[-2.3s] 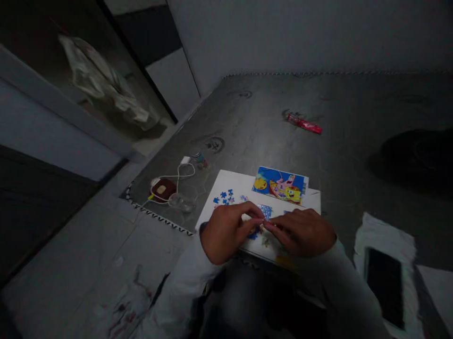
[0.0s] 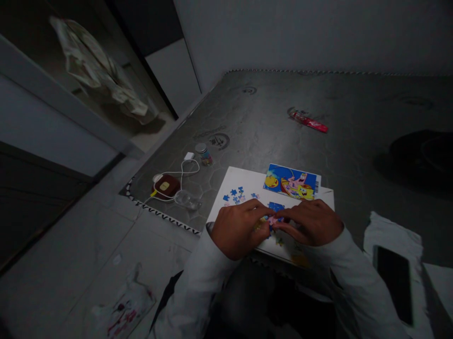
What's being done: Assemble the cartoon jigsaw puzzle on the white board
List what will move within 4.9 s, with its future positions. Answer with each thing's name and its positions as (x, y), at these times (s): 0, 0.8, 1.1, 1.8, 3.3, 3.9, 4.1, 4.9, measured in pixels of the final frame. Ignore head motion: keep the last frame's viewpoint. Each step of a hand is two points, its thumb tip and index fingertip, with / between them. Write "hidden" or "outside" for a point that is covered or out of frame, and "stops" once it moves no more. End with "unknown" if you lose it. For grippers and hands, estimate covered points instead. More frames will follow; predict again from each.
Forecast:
pink puzzle piece: (271, 221) (280, 218) (283, 217) (281, 211) (277, 212) (278, 216) stops
pink and blue puzzle piece: (275, 220) (283, 218) (286, 217) (284, 213) (282, 214) (283, 218) stops
left hand: (268, 222)/(274, 214) (271, 220)/(277, 219) (280, 216)/(286, 212) (275, 216)/(284, 207) (271, 214)/(282, 208) (276, 217)/(282, 210) (274, 214)/(282, 207) (267, 217)/(283, 209)
right hand: (271, 222)/(271, 214) (277, 221)/(274, 217) (284, 211)/(282, 215) (281, 215)/(280, 206) (279, 215)/(277, 204) (278, 218)/(273, 211) (280, 216)/(276, 207) (281, 217)/(280, 214)

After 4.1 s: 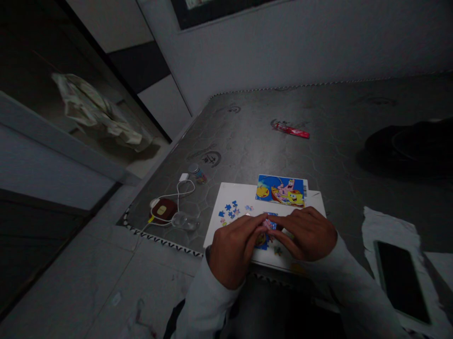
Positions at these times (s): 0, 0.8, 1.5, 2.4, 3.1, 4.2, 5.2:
left hand: (262, 225)/(270, 217) (258, 228)/(272, 218) (267, 226)/(272, 220) (273, 230)/(271, 221) (279, 233)/(271, 226) (262, 228)/(267, 226) (253, 227)/(261, 222)
right hand: (270, 226)/(266, 217) (271, 226)/(270, 223) (274, 228)/(274, 225) (280, 228)/(273, 219) (281, 226)/(273, 220) (275, 224)/(268, 220) (271, 222)/(266, 217)

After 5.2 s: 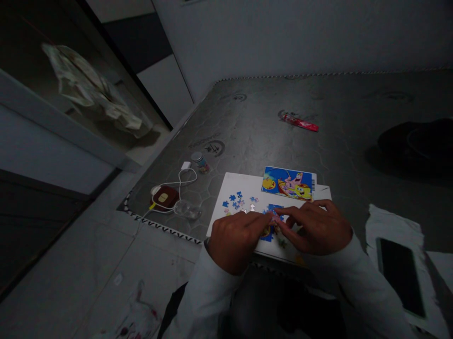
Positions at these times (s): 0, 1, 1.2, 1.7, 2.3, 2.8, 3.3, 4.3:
pink puzzle piece: (273, 218) (268, 212) (294, 224) (333, 238) (360, 238) (325, 225) (291, 222) (293, 220)
pink and blue puzzle piece: (277, 218) (329, 207) (325, 217) (336, 238) (367, 234) (332, 224) (296, 221) (297, 219)
left hand: (261, 219)/(270, 214) (266, 213)/(266, 209) (290, 222)/(294, 220) (347, 240)/(329, 232) (387, 241)/(341, 225) (333, 230)/(318, 216) (290, 218)/(293, 220) (289, 215)/(290, 214)
right hand: (280, 214)/(275, 209) (328, 208)/(325, 202) (323, 217)/(323, 213) (329, 239)/(322, 232) (371, 242)/(332, 217) (332, 230)/(314, 216) (294, 226)/(293, 212) (294, 225)/(291, 211)

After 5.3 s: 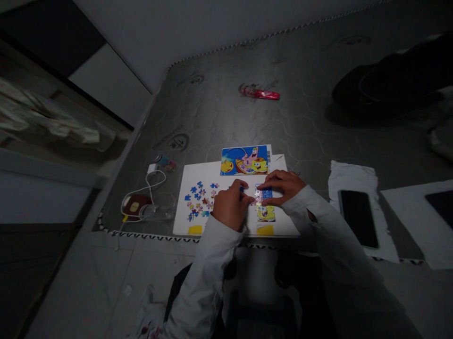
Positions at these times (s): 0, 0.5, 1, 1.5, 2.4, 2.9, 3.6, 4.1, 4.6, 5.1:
yellow and blue puzzle piece: hidden (244, 221) (244, 221) (245, 221) (225, 208) (215, 200) (223, 203) hidden hidden hidden
pale pink puzzle piece: hidden hidden (209, 228) (209, 228) (209, 228) (209, 228) (209, 228) (209, 228) (218, 220) (227, 211)
left hand: (248, 199)/(247, 188) (235, 193)/(234, 184) (207, 207)/(208, 204) (245, 223)/(247, 220) (224, 209)/(229, 208) (214, 201)/(218, 198) (221, 203)/(225, 200) (201, 201)/(203, 197) (207, 232)/(215, 227) (225, 211)/(230, 209)
right hand: (260, 202)/(256, 187) (260, 201)/(257, 187) (261, 200)/(257, 190) (253, 195)/(255, 189) (259, 203)/(257, 190) (259, 193)/(258, 189) (230, 214)/(231, 213) (226, 214)/(230, 212) (244, 190)/(248, 192) (260, 180)/(262, 184)

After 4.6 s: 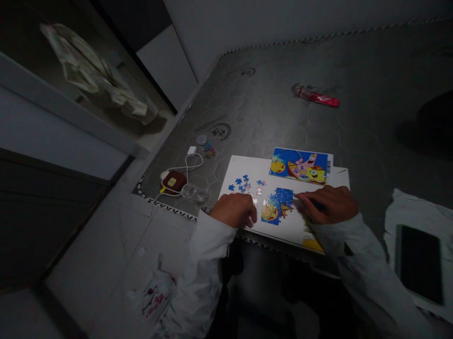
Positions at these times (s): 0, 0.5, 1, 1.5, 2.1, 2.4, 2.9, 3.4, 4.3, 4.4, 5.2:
pale pink puzzle piece: (263, 217) (276, 211) (298, 196) (300, 199) (297, 194) (296, 200) (297, 196) (302, 199) (296, 198) (295, 199) (299, 200)
left hand: (245, 225)/(254, 223) (270, 211)/(276, 210) (296, 196)/(297, 195) (296, 200)/(296, 196) (292, 193)/(291, 191) (290, 200)/(291, 197) (285, 193)/(296, 194) (297, 194)/(307, 188) (286, 201)/(290, 194) (287, 205)/(289, 194) (296, 198)/(298, 198)
right hand: (299, 195)/(297, 198) (317, 190)/(313, 193) (313, 195)/(308, 198) (299, 206)/(300, 198) (298, 207)/(298, 199) (298, 206)/(299, 199) (299, 208)/(298, 198) (298, 198)/(299, 202) (295, 198)/(302, 207) (294, 198)/(302, 207) (301, 197)/(300, 202)

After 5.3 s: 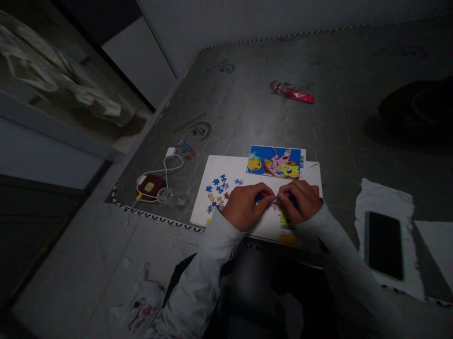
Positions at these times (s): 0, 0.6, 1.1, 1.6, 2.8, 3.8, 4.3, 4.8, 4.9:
pale pink puzzle piece: (275, 199) (277, 207) (276, 207) (275, 207) (276, 207) (281, 207) stops
left hand: (273, 197)/(274, 198) (269, 203)/(270, 204) (267, 201)/(266, 201) (268, 203)/(268, 198) (267, 207)/(267, 206) (219, 205)/(216, 199) (220, 189)/(220, 186) (223, 189)/(227, 186) (222, 189)/(227, 186)
right hand: (278, 194)/(277, 198) (272, 209)/(275, 204) (270, 210)/(274, 204) (269, 208)/(275, 205) (272, 209)/(276, 204) (274, 209)/(279, 204) (275, 210)/(279, 203) (275, 212)/(278, 203) (275, 214)/(277, 202)

